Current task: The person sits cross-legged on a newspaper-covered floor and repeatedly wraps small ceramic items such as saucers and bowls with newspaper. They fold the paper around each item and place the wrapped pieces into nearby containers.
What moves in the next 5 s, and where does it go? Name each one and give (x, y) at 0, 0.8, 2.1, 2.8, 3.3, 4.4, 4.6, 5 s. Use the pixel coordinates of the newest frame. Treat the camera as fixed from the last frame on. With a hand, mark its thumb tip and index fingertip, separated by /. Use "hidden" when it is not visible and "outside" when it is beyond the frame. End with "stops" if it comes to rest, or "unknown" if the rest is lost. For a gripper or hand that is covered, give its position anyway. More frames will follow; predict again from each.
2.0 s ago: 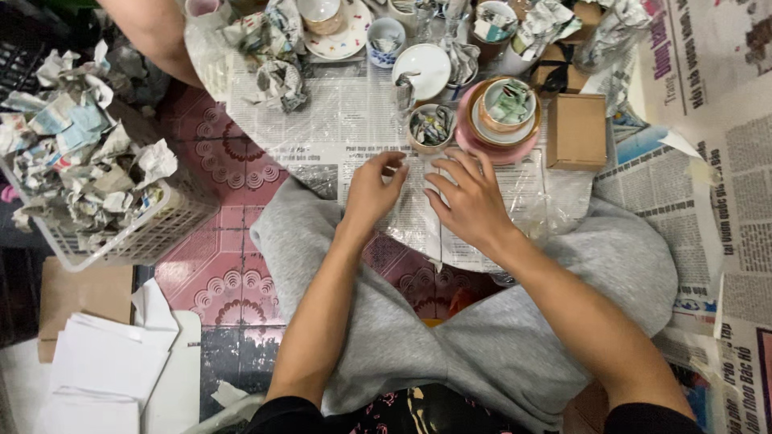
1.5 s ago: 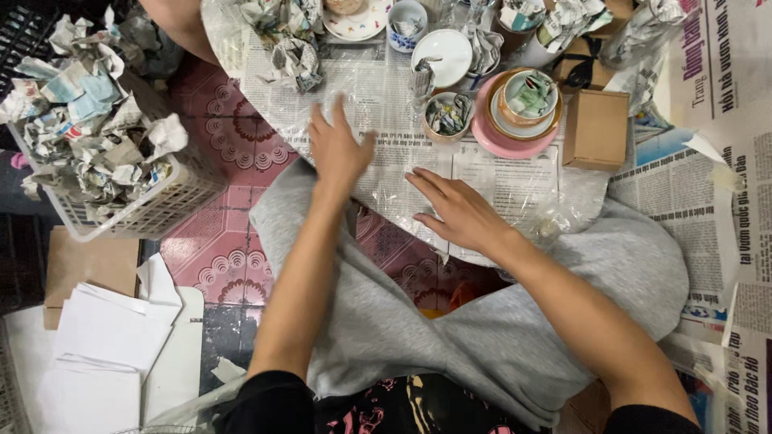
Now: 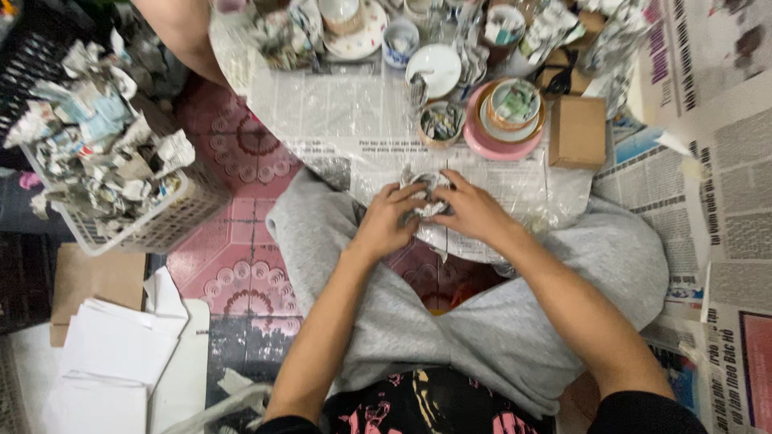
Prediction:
black-and-white newspaper piece: (425, 195) (432, 229) (435, 241) (427, 257) (424, 265) (423, 256) (426, 257) (420, 213)
left hand: (413, 221)/(426, 202) (419, 210)/(410, 204) (419, 215)/(416, 209) (403, 210)/(432, 212) (390, 220)/(426, 224) (390, 213)/(430, 213) (400, 213)/(433, 214) (384, 172)/(427, 171)
right hand: (431, 222)/(434, 198) (432, 253)/(443, 231) (431, 271)/(441, 248) (434, 258)/(433, 237) (439, 259)/(440, 247) (453, 245)/(453, 237) (442, 268)/(439, 250) (452, 215)/(454, 204)

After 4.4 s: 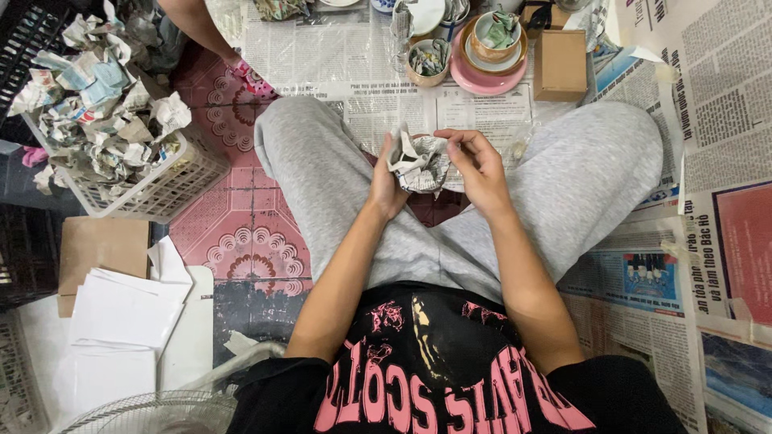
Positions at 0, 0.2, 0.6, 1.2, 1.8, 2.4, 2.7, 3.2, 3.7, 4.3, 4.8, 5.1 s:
small ceramic cup with white interior: hidden hidden hidden (407, 118) (409, 121) (409, 117) (409, 115) (409, 112) (397, 111) (413, 120) (429, 116) (429, 119)
black-and-white newspaper piece: (419, 164) (422, 163) (413, 114) (430, 103) (417, 105) (411, 89) (408, 89) (412, 79) (411, 76) (428, 85) (427, 148) (429, 154)
left hand: (385, 135)/(424, 136) (395, 135)/(427, 137) (377, 84)/(419, 87) (373, 90)/(420, 91) (372, 96)/(417, 98) (359, 98)/(403, 90) (356, 98)/(407, 96) (354, 99)/(399, 94) (346, 102)/(392, 91) (365, 97)/(407, 96) (393, 119)/(396, 99) (394, 108)/(407, 107)
right hand: (447, 149)/(447, 143) (437, 174)/(434, 154) (444, 109)/(445, 97) (473, 71)/(485, 51) (434, 128)/(418, 101) (412, 142)/(421, 115) (416, 139)/(412, 137) (408, 148)/(395, 131) (430, 118)/(444, 95) (422, 120)/(431, 99) (437, 110)/(437, 96) (436, 110)/(434, 97)

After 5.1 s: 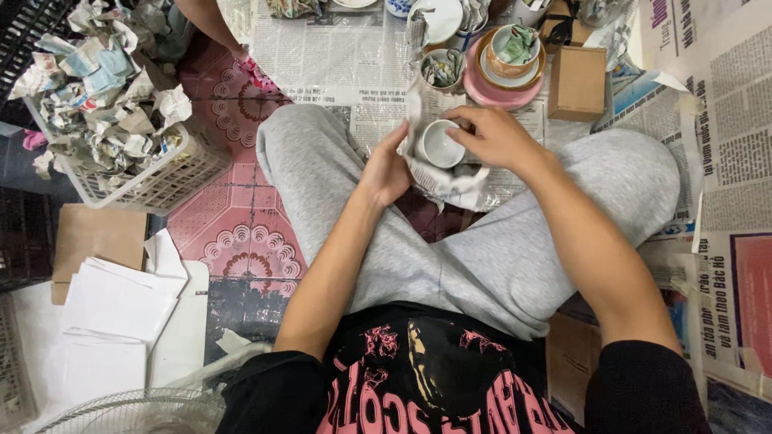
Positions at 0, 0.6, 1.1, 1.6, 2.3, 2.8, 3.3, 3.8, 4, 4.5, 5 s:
small ceramic cup with white interior: (442, 143) (468, 130) (464, 133) hidden hidden hidden hidden hidden hidden hidden hidden
black-and-white newspaper piece: (439, 176) (414, 138) (409, 126) (420, 121) (417, 125) (435, 113) (435, 109) (437, 127) (435, 134) (436, 144) (434, 146)
left hand: (405, 128)/(419, 124) (404, 121)/(402, 118) (399, 118)/(394, 107) (405, 122)/(394, 109) (416, 125)/(416, 127) (415, 129)/(391, 99) (422, 147)/(416, 105) (427, 151)/(419, 110) (429, 146)/(421, 120) (432, 150)/(424, 123) (421, 139)/(421, 121)
right hand: (449, 134)/(448, 119) (480, 126)/(488, 113) (470, 122)/(482, 107) (451, 128)/(451, 128) (440, 126)/(458, 91) (441, 136)/(445, 101) (450, 122)/(474, 65) (440, 146)/(441, 115) (443, 142)/(443, 127) (442, 130)/(442, 117) (443, 149)/(440, 120)

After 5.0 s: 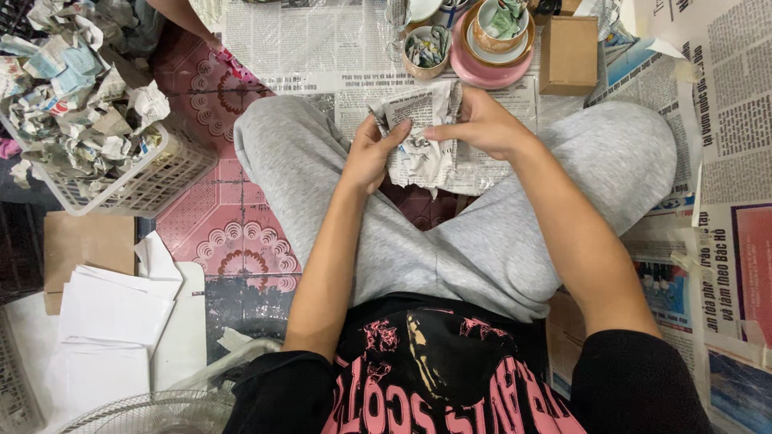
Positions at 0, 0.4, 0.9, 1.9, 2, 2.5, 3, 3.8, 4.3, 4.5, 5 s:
black-and-white newspaper piece: (421, 133) (426, 134) (432, 145) (425, 148) (422, 141) (427, 146) (431, 137) (434, 133) (451, 121) stops
left hand: (407, 126)/(406, 106) (411, 141)/(415, 117) (409, 130)/(427, 145) (411, 122)/(429, 133) (420, 130)/(431, 136) (420, 150)/(416, 126) (416, 146)/(420, 119) (425, 142)/(422, 129) (433, 155)/(426, 116) stops
right hand: (429, 136)/(426, 105) (437, 127)/(439, 101) (443, 127)/(444, 119) (431, 136)/(423, 126) (432, 133)/(421, 124) (440, 148)/(428, 121) (448, 134)/(437, 120) (440, 132)/(433, 115) (458, 117)/(459, 101) (455, 111)/(453, 104) (450, 119)/(459, 118)

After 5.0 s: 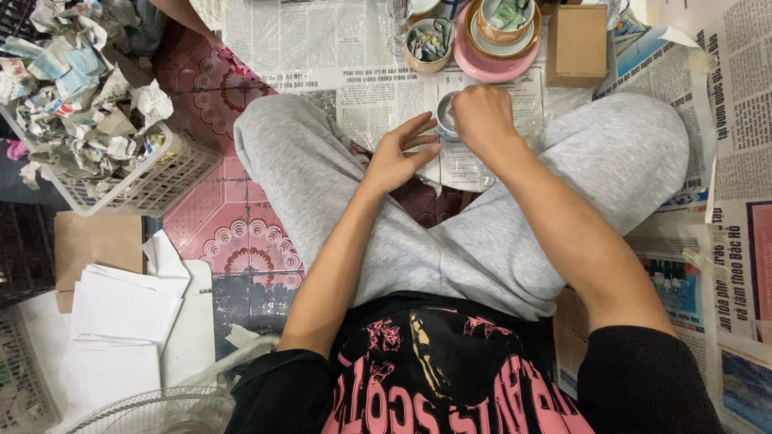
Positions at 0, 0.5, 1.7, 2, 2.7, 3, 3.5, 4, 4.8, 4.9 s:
small ceramic cup with white interior: (449, 116) (450, 113) (362, 12) stops
black-and-white newspaper piece: (449, 115) (449, 112) (380, 29) (366, 13) stops
newspaper piece with green and red print: hidden hidden hidden outside outside (275, 4) (376, 67) (417, 111) (434, 94) (436, 93)
left hand: (437, 151)/(428, 112) (431, 148)/(419, 103) (311, 39)/(282, 8) (250, 22)/(229, 8) (240, 10)/(236, 4) (259, 6)/(258, 1) (322, 38)/(324, 31) (379, 75)/(430, 84) (388, 80)/(406, 72) (386, 81)/(405, 72)
right hand: (451, 112)/(460, 111) (433, 138)/(441, 121) (339, 48)/(330, 4) (276, 25)/outside outside (291, 20)/(302, 0) (405, 63)/(398, 34) (457, 118)/(459, 67) (478, 93)/(483, 65) (480, 97)/(484, 65)

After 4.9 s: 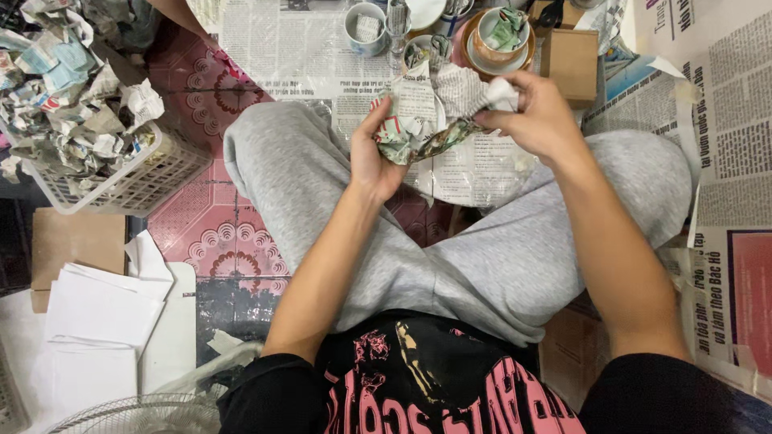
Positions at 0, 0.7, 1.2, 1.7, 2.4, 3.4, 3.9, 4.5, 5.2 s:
newspaper piece with green and red print: (434, 117) (450, 159) (452, 161) (465, 166) (442, 143) (454, 159) (439, 168) (408, 136) (402, 141)
small white saucer: hidden hidden hidden (441, 159) (446, 158) (430, 137) (438, 136) (441, 131) (444, 118)
left hand: (385, 103)/(405, 94) (390, 96)/(445, 114) (385, 95)/(446, 120) (383, 95)/(451, 122) (374, 101)/(442, 116) (363, 95)/(425, 98) (394, 106)/(418, 114) (399, 124)/(416, 126) (395, 128)/(392, 121)
right hand: (477, 122)/(482, 91) (469, 141)/(441, 121) (467, 137)/(456, 129) (458, 92)/(462, 80) (435, 124)/(425, 135) (457, 122)/(461, 101) (459, 120)/(459, 108) (457, 114)/(455, 107) (466, 105)/(465, 101)

